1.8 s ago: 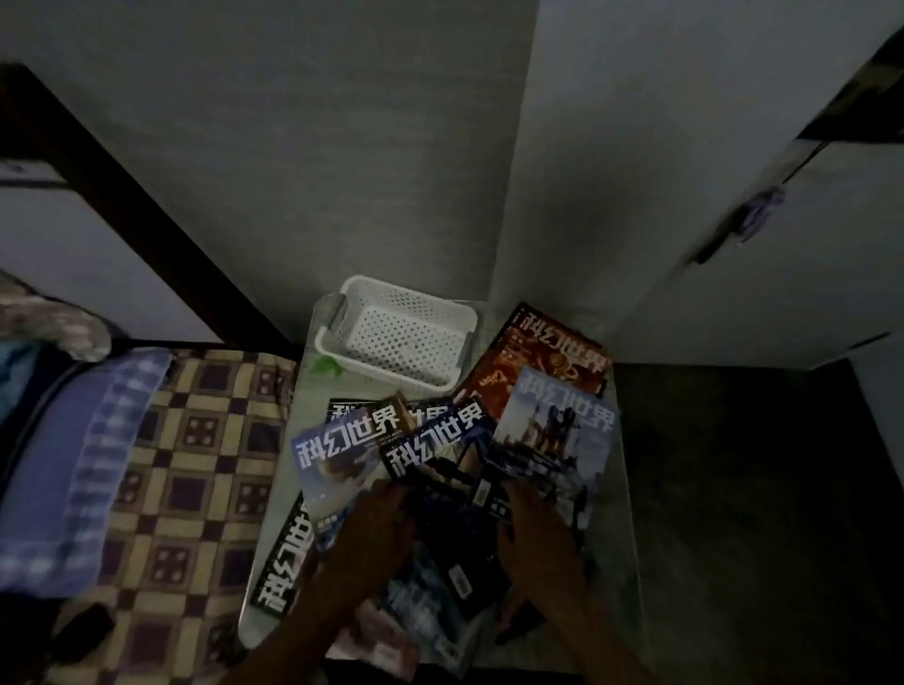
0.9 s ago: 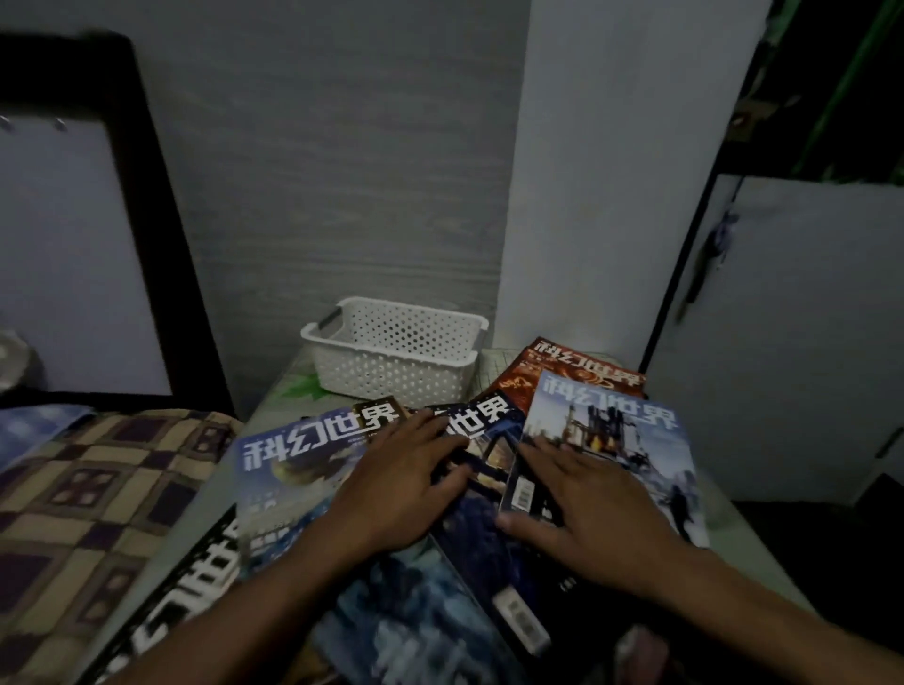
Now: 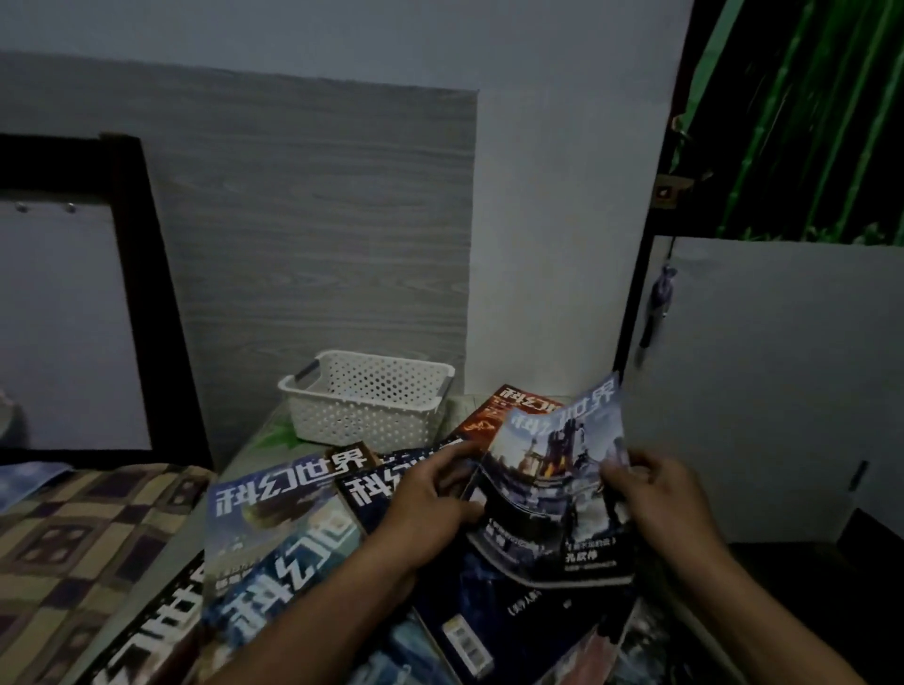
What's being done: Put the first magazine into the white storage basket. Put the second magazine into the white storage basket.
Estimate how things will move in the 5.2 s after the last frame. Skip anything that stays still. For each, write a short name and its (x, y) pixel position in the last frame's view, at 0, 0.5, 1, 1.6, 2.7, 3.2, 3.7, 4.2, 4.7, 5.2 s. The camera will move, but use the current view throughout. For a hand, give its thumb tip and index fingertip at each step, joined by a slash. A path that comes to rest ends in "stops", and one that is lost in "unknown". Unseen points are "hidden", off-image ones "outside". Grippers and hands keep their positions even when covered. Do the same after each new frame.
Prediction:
magazine with rocket launch tower cover: (554, 487) (403, 250) (387, 338) (377, 346) hidden hidden hidden hidden hidden hidden
navy magazine with gold spacecraft cover: (487, 590) hidden hidden (485, 554) (395, 267) (384, 329) (380, 339) (391, 341) stops
red-orange magazine with ornate figure: (497, 418) (497, 418) (497, 418) (497, 418) (497, 418) (497, 418) (497, 418) (522, 440) (553, 427) (417, 388)
left hand: (478, 516)/(487, 447) (326, 291)/(331, 281) (336, 361)/(337, 363) (370, 523)/(331, 550) (311, 297)/(314, 284) (334, 348)/(331, 345) (330, 349)/(331, 342) (449, 446)/(453, 441) (456, 427)/(456, 423) (339, 392)/(358, 369)
right hand: (601, 462)/(600, 466) (434, 284)/(430, 266) (424, 351)/(431, 348) (486, 500)/(506, 480) (460, 291)/(465, 283) (428, 341)/(432, 339) (429, 359)/(431, 357) (559, 459)/(580, 469) (609, 449)/(607, 444) (487, 411)/(474, 401)

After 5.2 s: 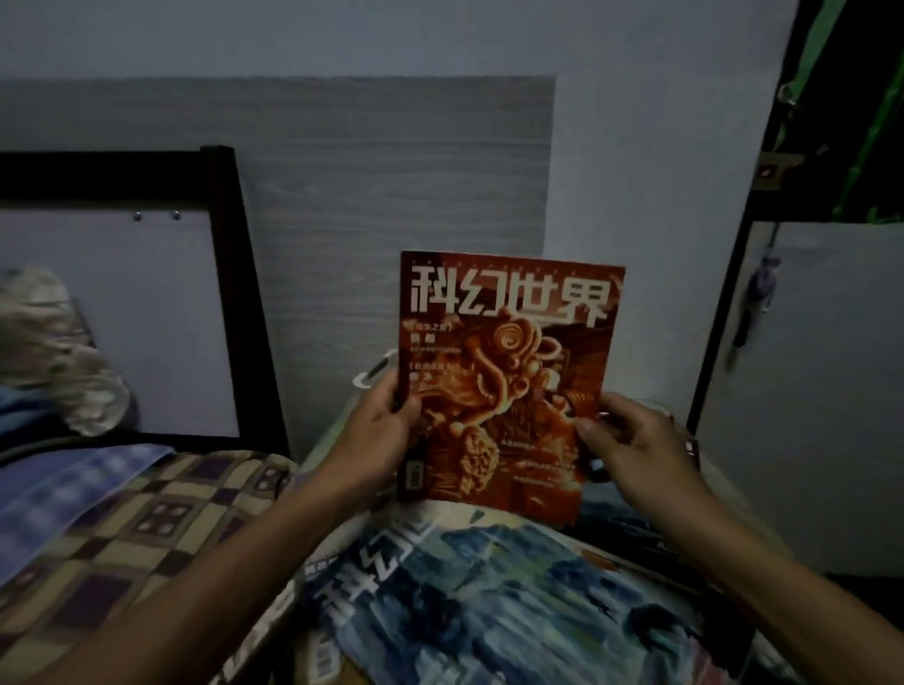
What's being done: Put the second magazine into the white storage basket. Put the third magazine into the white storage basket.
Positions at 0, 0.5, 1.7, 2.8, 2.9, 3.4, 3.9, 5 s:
red-orange magazine with ornate figure: (506, 384) (468, 258) (430, 380) (430, 380) (430, 380) (430, 380) hidden hidden
teal magazine with mountain cover: (516, 607) (516, 607) (516, 607) (487, 386) (488, 393) (468, 272) (457, 333) (438, 368)
magazine with planet and ochre desert cover: (362, 503) (362, 503) (362, 503) (362, 503) (362, 503) (362, 503) (362, 503) (399, 561)
left hand: (421, 387)/(441, 364) (396, 286)/(395, 275) (418, 420)/(423, 409) (417, 439)/(411, 397) (403, 447)/(397, 413) (386, 312)/(389, 304) (401, 358)/(398, 356) (321, 472)/(286, 435)
right hand: (578, 412)/(566, 400) (531, 282)/(532, 282) (505, 423)/(509, 427) (543, 417)/(530, 389) (549, 430)/(536, 395) (524, 313)/(528, 298) (500, 364)/(499, 357) (444, 546)/(480, 539)

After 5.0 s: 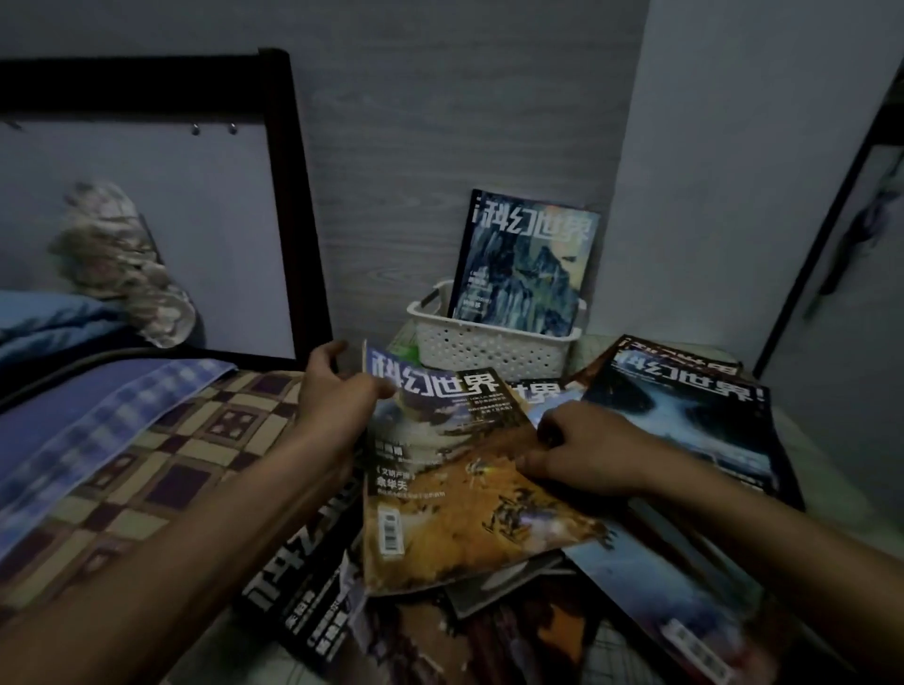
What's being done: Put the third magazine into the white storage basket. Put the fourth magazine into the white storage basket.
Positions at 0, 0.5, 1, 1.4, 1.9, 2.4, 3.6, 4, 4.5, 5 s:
magazine with planet and ochre desert cover: (459, 473) (505, 261) (505, 302) (529, 181) (518, 269) (527, 267) (527, 267) hidden hidden hidden
black magazine with blue light funnel cover: (685, 424) (685, 424) (685, 424) (685, 424) (685, 424) (682, 428) (522, 187) (516, 271) (520, 250) (522, 257)
left hand: (387, 383)/(352, 348) (421, 241)/(419, 185) (427, 350)/(429, 326) (449, 214)/(453, 201) (458, 290)/(447, 268) (626, 415)/(620, 385) (433, 229)/(434, 220) (457, 284)/(453, 282) (471, 260)/(475, 242) (471, 258)/(465, 251)
right hand: (508, 461)/(541, 459) (605, 276)/(590, 268) (587, 327)/(581, 302) (581, 217)/(581, 206) (561, 295)/(569, 282) (698, 426)/(734, 391) (571, 244)/(573, 243) (557, 285)/(582, 266) (546, 263)/(568, 235) (562, 253)/(573, 266)

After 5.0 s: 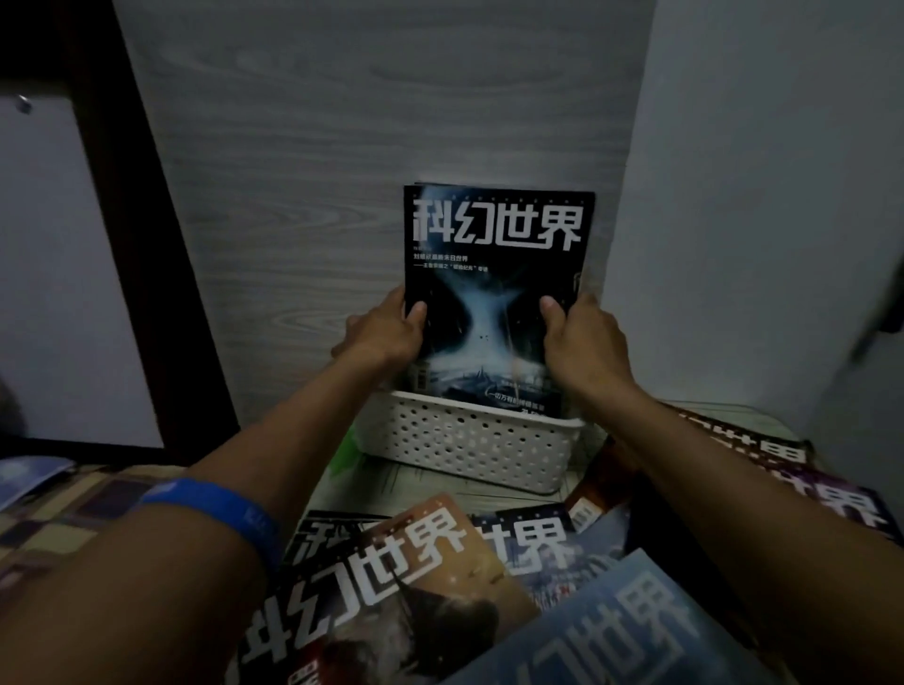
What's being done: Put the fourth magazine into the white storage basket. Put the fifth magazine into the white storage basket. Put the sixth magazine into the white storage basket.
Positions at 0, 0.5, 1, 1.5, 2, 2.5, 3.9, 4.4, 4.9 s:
light blue magazine with golden robot: (614, 636) (614, 636) outside (534, 363) (491, 278) (480, 280) hidden hidden hidden
red and tan magazine with dark ship: (395, 607) (395, 607) (395, 607) (395, 607) (395, 607) (395, 607) (539, 492) (507, 233) (491, 293)
left hand: (416, 298)/(409, 286) (367, 321)/(369, 305) outside unknown
right hand: (551, 292)/(566, 309) (591, 355)/(606, 325) outside/(697, 645) outside (671, 308)/(655, 306) (564, 326)/(573, 322) (792, 575)/(806, 566) (708, 244)/(688, 250) (566, 316)/(560, 316)

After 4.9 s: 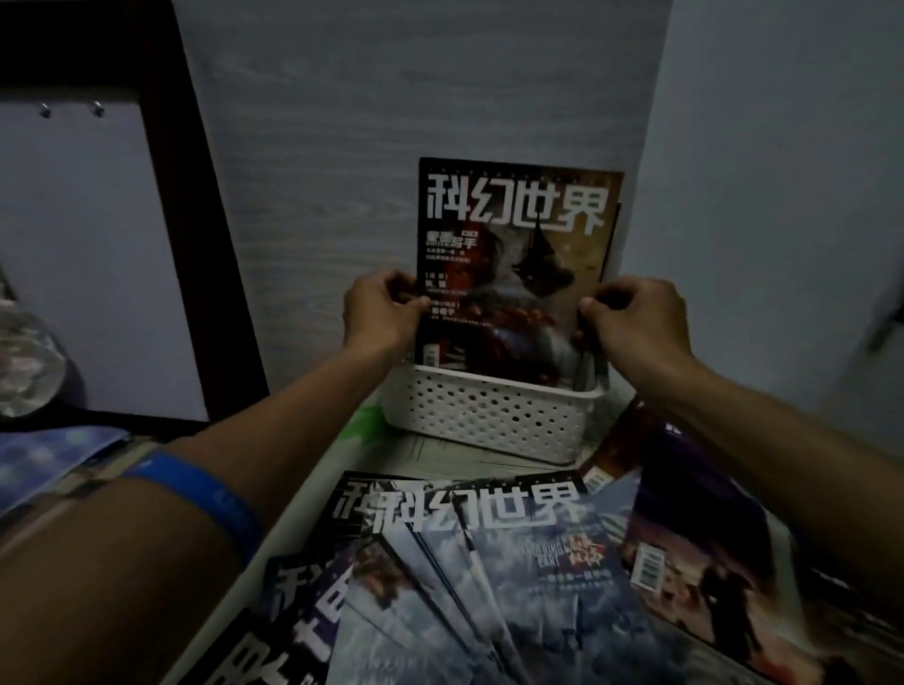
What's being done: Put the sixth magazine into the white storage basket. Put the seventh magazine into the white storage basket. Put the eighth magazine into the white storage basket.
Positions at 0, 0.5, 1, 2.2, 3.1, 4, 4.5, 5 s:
grey-blue magazine with ring and clouds: (494, 600) (494, 600) (508, 609) (534, 284) (512, 290) (574, 302) stops
purple magazine with round-headed tower: (742, 565) (742, 565) (742, 565) (742, 565) (742, 565) (836, 582) (774, 462) (532, 135)
left hand: (426, 301)/(425, 292) (368, 422)/(375, 426) (389, 637)/(415, 606) (367, 292)/(368, 271) (423, 305)/(406, 292) (689, 556)/(686, 526) (609, 459)/(635, 430) (407, 179)/(404, 167)
right hand: (580, 301)/(574, 300) (625, 427)/(598, 406) (626, 676)/outside (673, 355)/(683, 338) (575, 318)/(578, 322) outside outside (643, 182)/(644, 174)

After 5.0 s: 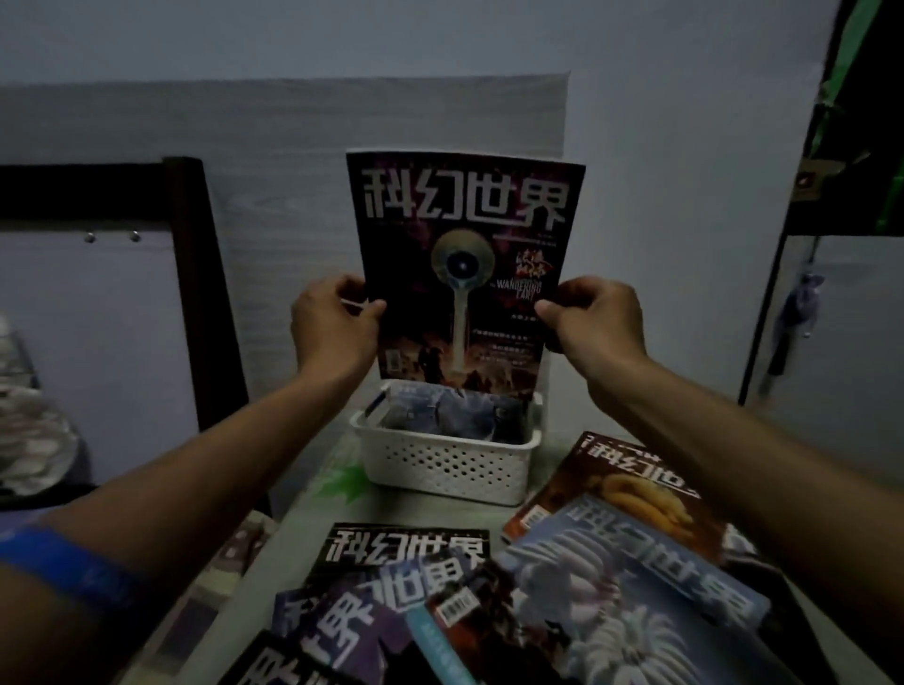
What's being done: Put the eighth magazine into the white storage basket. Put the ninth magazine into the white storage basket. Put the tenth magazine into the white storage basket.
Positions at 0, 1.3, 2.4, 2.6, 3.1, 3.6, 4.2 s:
purple magazine with round-headed tower: (462, 273) (471, 373) (471, 373) hidden hidden hidden hidden
grey magazine with white spiral shells: (600, 607) (560, 641) (448, 481) (440, 394) (470, 336) (470, 374) (463, 390)
left hand: (380, 299)/(378, 291) (499, 532)/(483, 510) (350, 513)/(361, 487) (340, 425)/(329, 406) (398, 361)/(397, 351) (435, 402)/(425, 407) (369, 609)/(355, 573)
right hand: (535, 301)/(537, 295) (572, 539)/(558, 511) (523, 487)/(538, 498) (519, 409)/(527, 393) (525, 357)/(532, 359) (502, 404)/(513, 405) (480, 655)/(513, 634)

